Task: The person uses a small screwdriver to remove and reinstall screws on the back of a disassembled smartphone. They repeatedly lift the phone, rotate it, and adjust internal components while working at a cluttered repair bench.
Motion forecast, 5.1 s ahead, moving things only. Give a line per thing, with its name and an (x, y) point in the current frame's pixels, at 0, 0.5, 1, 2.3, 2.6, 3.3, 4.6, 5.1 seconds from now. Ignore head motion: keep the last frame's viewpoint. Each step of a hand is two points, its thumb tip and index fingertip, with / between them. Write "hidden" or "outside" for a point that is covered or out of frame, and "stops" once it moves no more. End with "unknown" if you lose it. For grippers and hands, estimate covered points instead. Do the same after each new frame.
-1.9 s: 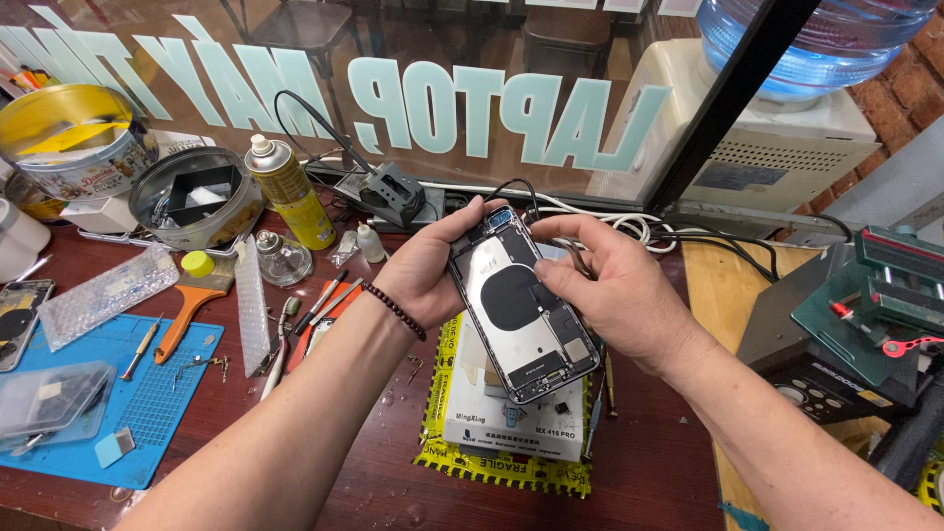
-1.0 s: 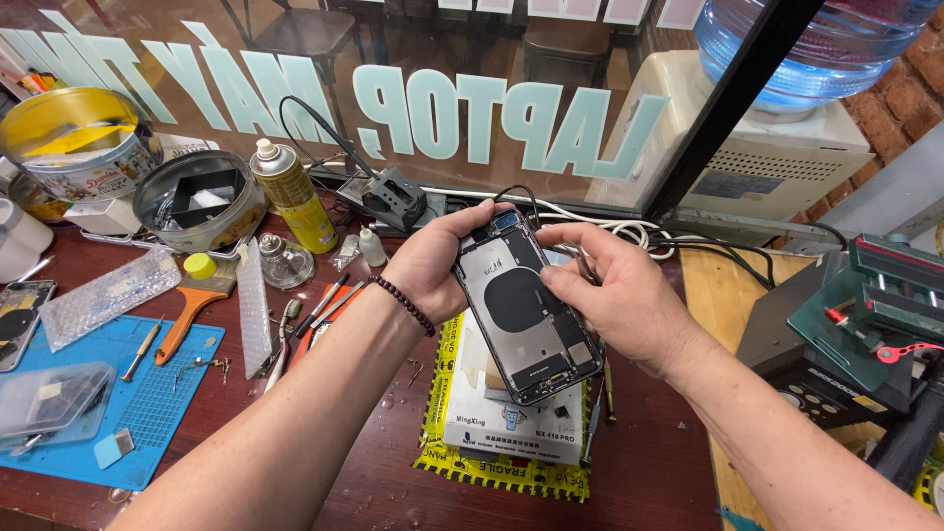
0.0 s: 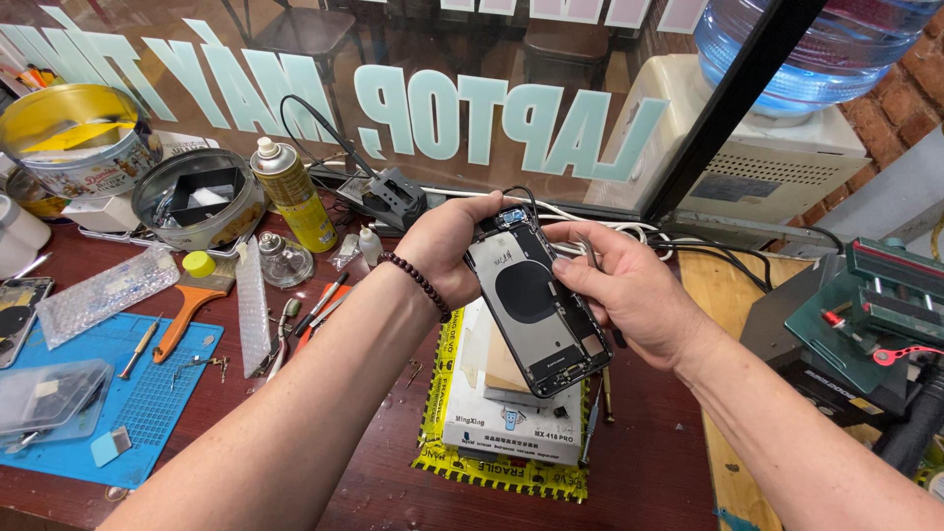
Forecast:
open black smartphone housing: (537, 302) (542, 303) (542, 303) (548, 289) (522, 289) (473, 293) (484, 298) (484, 296)
small brass screwdriver: (606, 392) (606, 392) (606, 392) (606, 392) (606, 392) (604, 390) (534, 252) (519, 253)
silver metal tweezers: (590, 257) (591, 257) (589, 258) (585, 264) (569, 253) hidden (638, 402) (638, 402)
left hand: (497, 192)/(526, 201) (498, 195)/(520, 207) (503, 200)/(520, 211) (475, 174)/(519, 213) (464, 190)/(560, 232) (472, 228)/(504, 275) (482, 261)/(501, 273) (486, 255)/(504, 278)
right hand: (555, 266)/(535, 237) (558, 267)/(539, 239) (558, 268)/(539, 243) (558, 267)/(535, 250) (561, 264)/(546, 260) (600, 386)/(619, 382) (535, 252)/(544, 203) (523, 258)/(523, 212)

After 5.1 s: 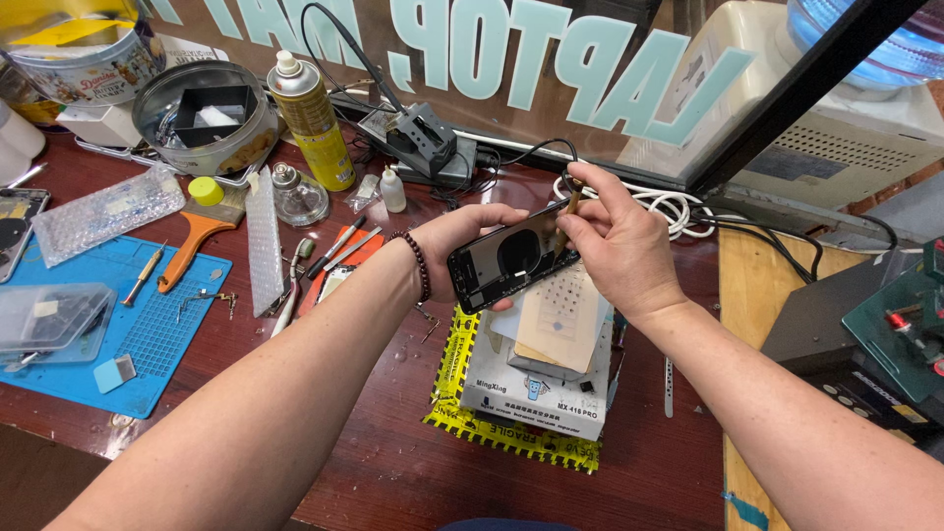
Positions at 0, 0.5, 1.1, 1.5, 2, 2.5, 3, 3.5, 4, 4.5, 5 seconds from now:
small brass screwdriver: (568, 215) (550, 205) (555, 202) (562, 193) (556, 217) (560, 218) (558, 218) (545, 213) (546, 214) (549, 215) (582, 205)
right hand: (564, 220)/(572, 168) (549, 219)/(541, 170) (550, 213)/(549, 173) (554, 206)/(558, 158) (554, 215)/(558, 169) (558, 216)/(560, 172) (556, 217)/(557, 172) (547, 225)/(536, 173) (548, 230)/(540, 171) (545, 233)/(542, 176) (578, 218)/(584, 158)

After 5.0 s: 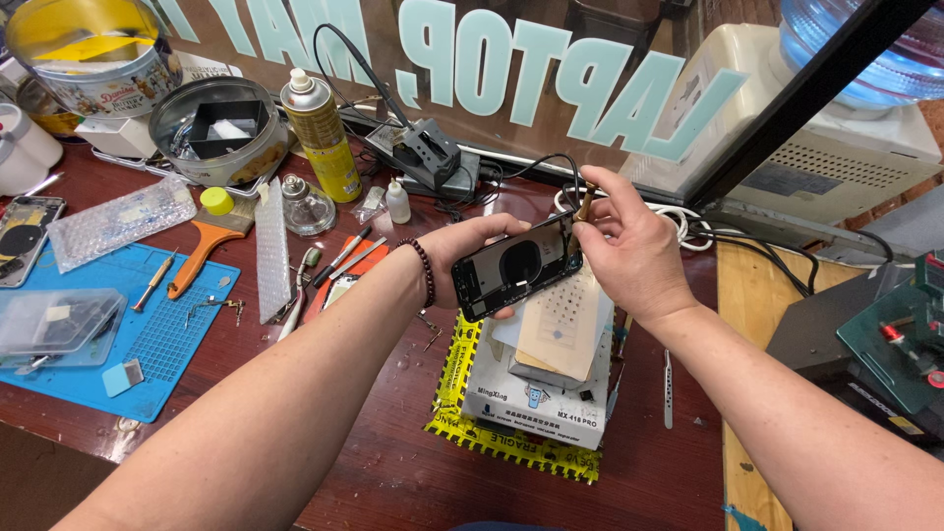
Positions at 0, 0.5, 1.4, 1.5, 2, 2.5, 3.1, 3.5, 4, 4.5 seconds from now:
open black smartphone housing: (518, 267) (517, 268) (519, 269) (518, 269) (511, 264) (555, 209) (577, 263) (579, 264) (590, 259) (593, 255)
small brass screwdriver: (581, 217) (580, 222) (568, 221) (569, 219) (612, 179) (767, 210) (675, 212) (658, 209) (693, 217) (718, 220)
left hand: (525, 225)/(538, 253) (523, 226)/(536, 253) (524, 225)/(538, 256) (525, 228)/(540, 254) (516, 224)/(531, 251) (516, 184)/(567, 187) (527, 225)/(568, 223) (533, 224)/(571, 224) (546, 220)/(580, 216) (548, 219)/(574, 205)
right hand: (578, 230)/(583, 173) (577, 233)/(582, 175) (569, 234)/(567, 176) (568, 234)/(567, 178) (603, 204)/(639, 138) (616, 205)/(616, 191) (630, 242)/(630, 207) (627, 247)/(628, 211) (643, 245)/(640, 211) (643, 236)/(645, 201)

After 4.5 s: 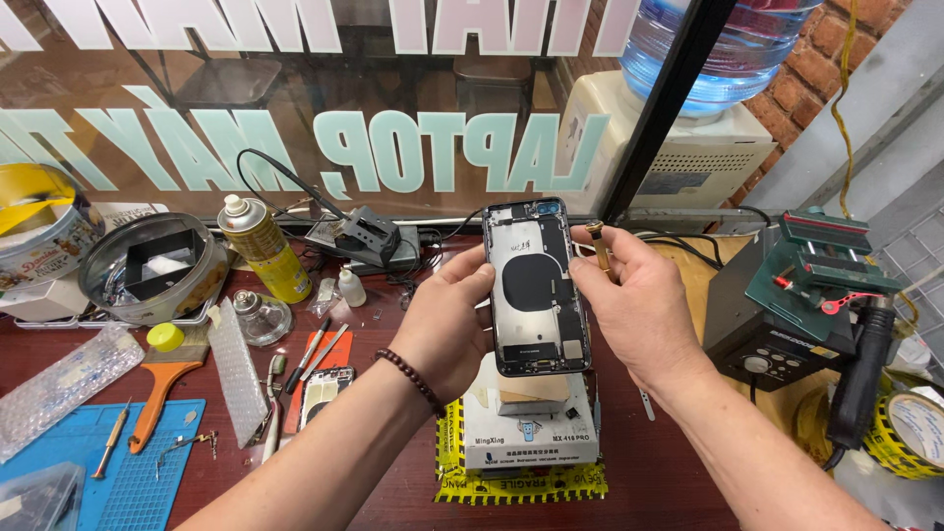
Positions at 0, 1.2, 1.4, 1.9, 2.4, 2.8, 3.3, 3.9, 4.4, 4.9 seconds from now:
open black smartphone housing: (537, 288) (523, 297) (522, 298) (527, 298) (469, 311) (480, 306) (522, 290) (518, 310) (521, 321) (518, 326)
small brass screwdriver: (600, 251) (585, 261) (585, 259) (587, 264) (637, 393) (622, 393) stops
left hand: (491, 268)/(509, 251) (486, 273)/(489, 250) (488, 274)/(492, 249) (494, 275)/(488, 253) (434, 302)/(450, 294) (441, 293)/(454, 284) (482, 273)/(497, 259) (478, 295)/(492, 283) (485, 300)/(499, 292) (478, 307)/(476, 290)
right hand: (572, 262)/(564, 233) (561, 277)/(552, 257) (558, 276)/(551, 253) (565, 282)/(558, 262) (627, 381)/(631, 382) (598, 296)/(596, 296) (553, 285)/(532, 271) (546, 287)/(532, 290) (549, 298)/(531, 300) (547, 308)/(533, 312)

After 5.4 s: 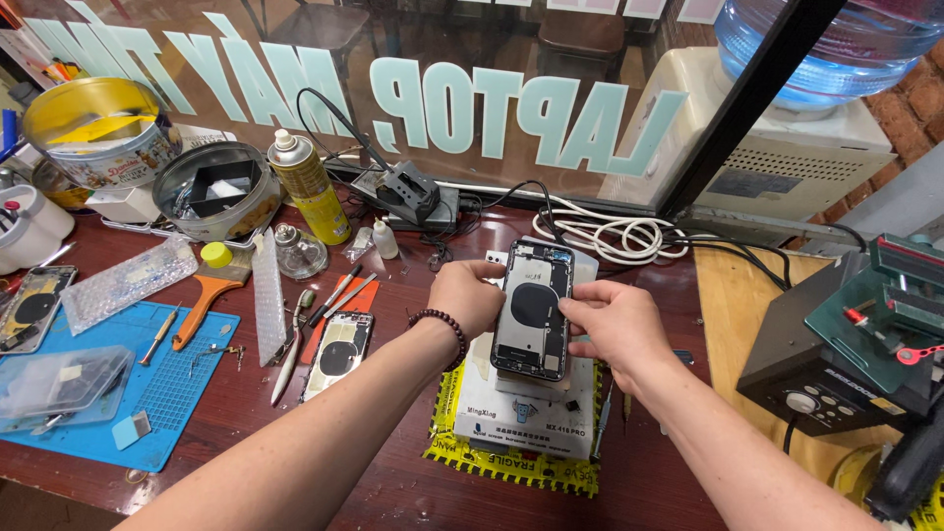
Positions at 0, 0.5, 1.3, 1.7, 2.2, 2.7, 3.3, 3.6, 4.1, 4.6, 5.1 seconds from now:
silver metal tweezers: (662, 405) (662, 405) (662, 405) (662, 405) (662, 405) (662, 405) (662, 405) (658, 387) (641, 258) (563, 225) (556, 225)
left hand: (500, 296)/(502, 272) (496, 301)/(506, 278) (493, 337)/(495, 319) (501, 341)/(495, 321) (499, 346)/(495, 324) (495, 345)/(491, 324) (494, 296)/(489, 288) (510, 287)/(508, 285) (510, 306)/(502, 264) (509, 311)/(515, 270) (512, 314)/(520, 273)
right hand: (561, 304)/(560, 299) (562, 309)/(569, 298) (576, 304)/(581, 291) (581, 311)/(581, 299) (579, 311)/(580, 301) (575, 312)/(576, 303) (643, 301)/(649, 309) (658, 379)/(678, 374) (651, 309)/(650, 291) (591, 290)/(582, 271) (594, 288)/(583, 272)

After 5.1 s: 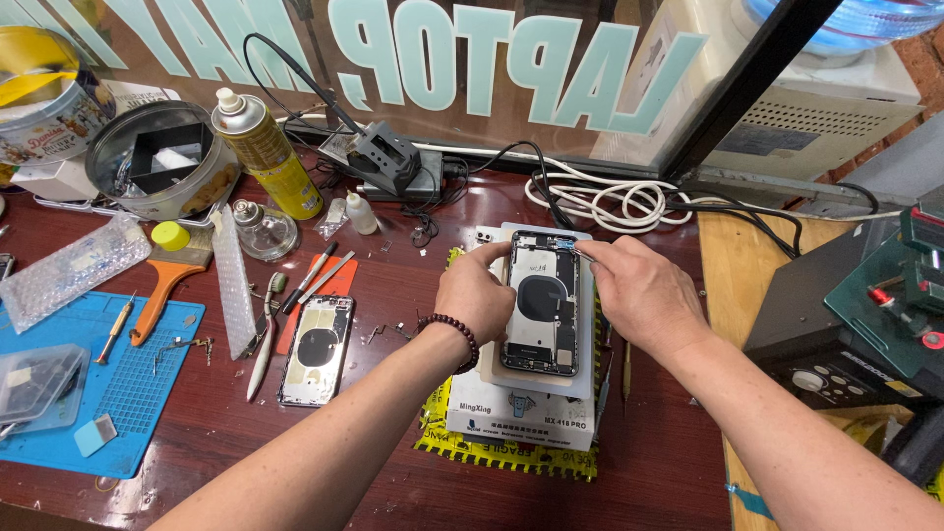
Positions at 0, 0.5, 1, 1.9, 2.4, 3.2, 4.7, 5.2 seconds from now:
silver metal tweezers: (581, 254) (581, 251) (580, 244) (577, 250) (576, 249) (569, 239) (570, 144) (589, 159)
left hand: (505, 295)/(512, 249) (503, 294)/(514, 249) (505, 295)/(514, 249) (502, 294)/(513, 248) (504, 294)/(515, 248) (505, 294)/(512, 248) (388, 226)/(370, 186) (410, 200)/(413, 203)
right hand: (594, 266)/(581, 247) (592, 264)/(580, 246) (593, 255)/(581, 239) (596, 258)/(583, 245) (594, 261)/(581, 246) (588, 253)/(573, 238) (577, 169)/(569, 170) (597, 185)/(589, 189)

